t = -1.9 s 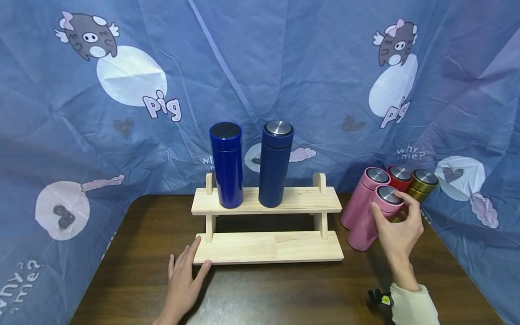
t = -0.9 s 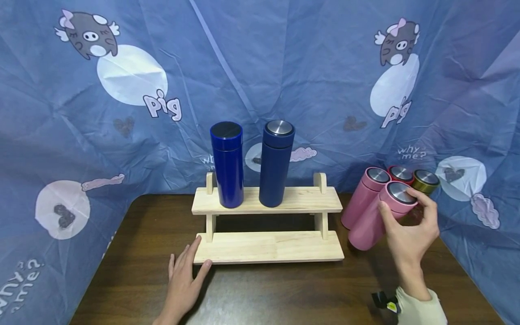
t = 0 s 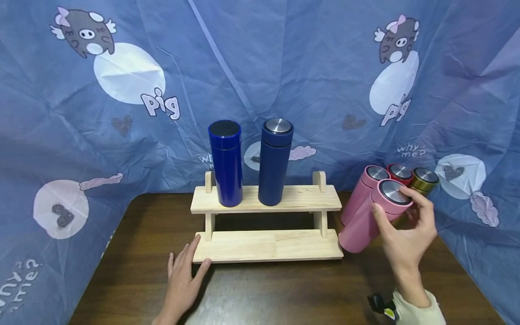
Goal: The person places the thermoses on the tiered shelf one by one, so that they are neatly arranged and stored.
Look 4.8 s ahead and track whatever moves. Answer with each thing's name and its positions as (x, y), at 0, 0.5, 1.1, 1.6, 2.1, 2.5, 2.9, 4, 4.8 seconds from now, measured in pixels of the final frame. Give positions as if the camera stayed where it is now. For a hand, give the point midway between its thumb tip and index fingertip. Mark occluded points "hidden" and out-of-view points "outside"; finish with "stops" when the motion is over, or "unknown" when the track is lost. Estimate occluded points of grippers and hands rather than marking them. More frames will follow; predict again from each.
pink thermos: (369, 218) (360, 210) (348, 191) (334, 178) (325, 171) (320, 169) (318, 166) stops
right hand: (380, 194) (371, 185) (357, 163) (341, 149) (331, 143) (324, 141) (321, 138) (320, 140) (324, 146)

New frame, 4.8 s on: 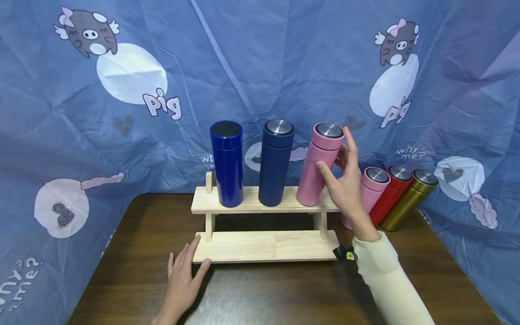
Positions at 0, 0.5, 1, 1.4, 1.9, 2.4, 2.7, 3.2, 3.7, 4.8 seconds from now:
right hand: (325, 147) (329, 151) (337, 162) (347, 169) (366, 175) (389, 178) (398, 180) (408, 183) (410, 183) (412, 181)

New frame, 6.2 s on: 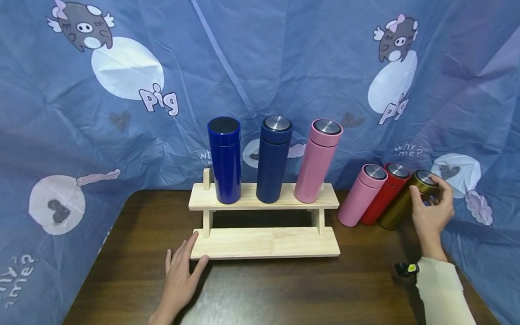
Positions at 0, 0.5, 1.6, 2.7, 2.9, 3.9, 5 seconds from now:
gold thermos: (403, 202) (408, 206) (411, 219) (361, 228) (355, 230) (313, 228) (262, 231)
right hand: (412, 179) (418, 183) (423, 196) (370, 203) (361, 204) (318, 205) (262, 206)

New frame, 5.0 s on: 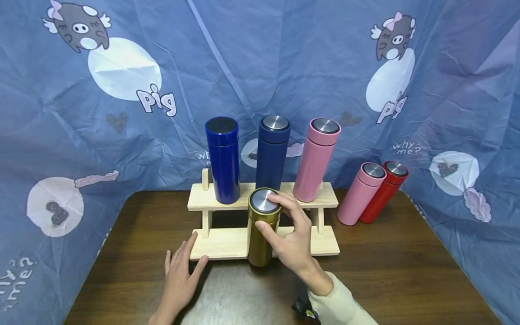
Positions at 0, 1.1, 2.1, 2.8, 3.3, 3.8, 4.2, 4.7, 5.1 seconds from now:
gold thermos: (261, 230) (237, 223) (222, 220) stops
right hand: (261, 206) (237, 201) (219, 201) (219, 200) (228, 200) (253, 195) (276, 188) (303, 185) (327, 184)

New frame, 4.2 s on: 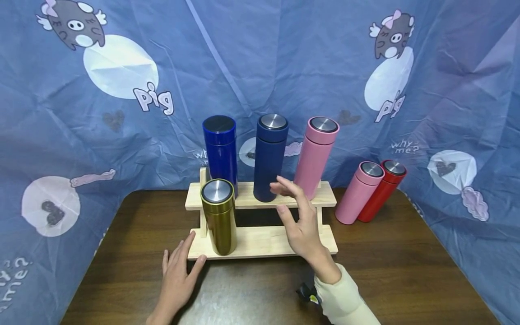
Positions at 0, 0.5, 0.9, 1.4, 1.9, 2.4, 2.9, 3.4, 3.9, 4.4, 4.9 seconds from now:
right hand: (274, 188) (302, 184) (325, 183) (354, 181) (375, 175) (386, 174) stops

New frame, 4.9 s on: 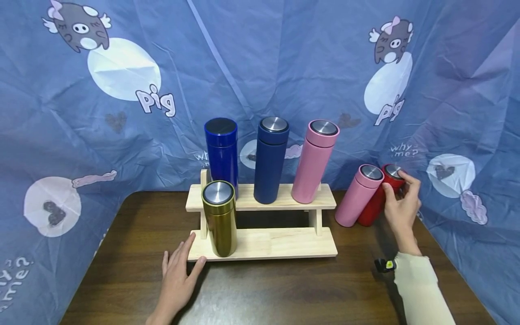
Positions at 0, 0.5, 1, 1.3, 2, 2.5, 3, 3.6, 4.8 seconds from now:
red thermos: (378, 197) (381, 204) (385, 207) (388, 208) (385, 216) (366, 218) (342, 220) (317, 222) (279, 221)
right hand: (384, 177) (389, 183) (393, 186) (397, 188) (396, 194) (376, 196) (351, 199) (323, 202) (283, 204)

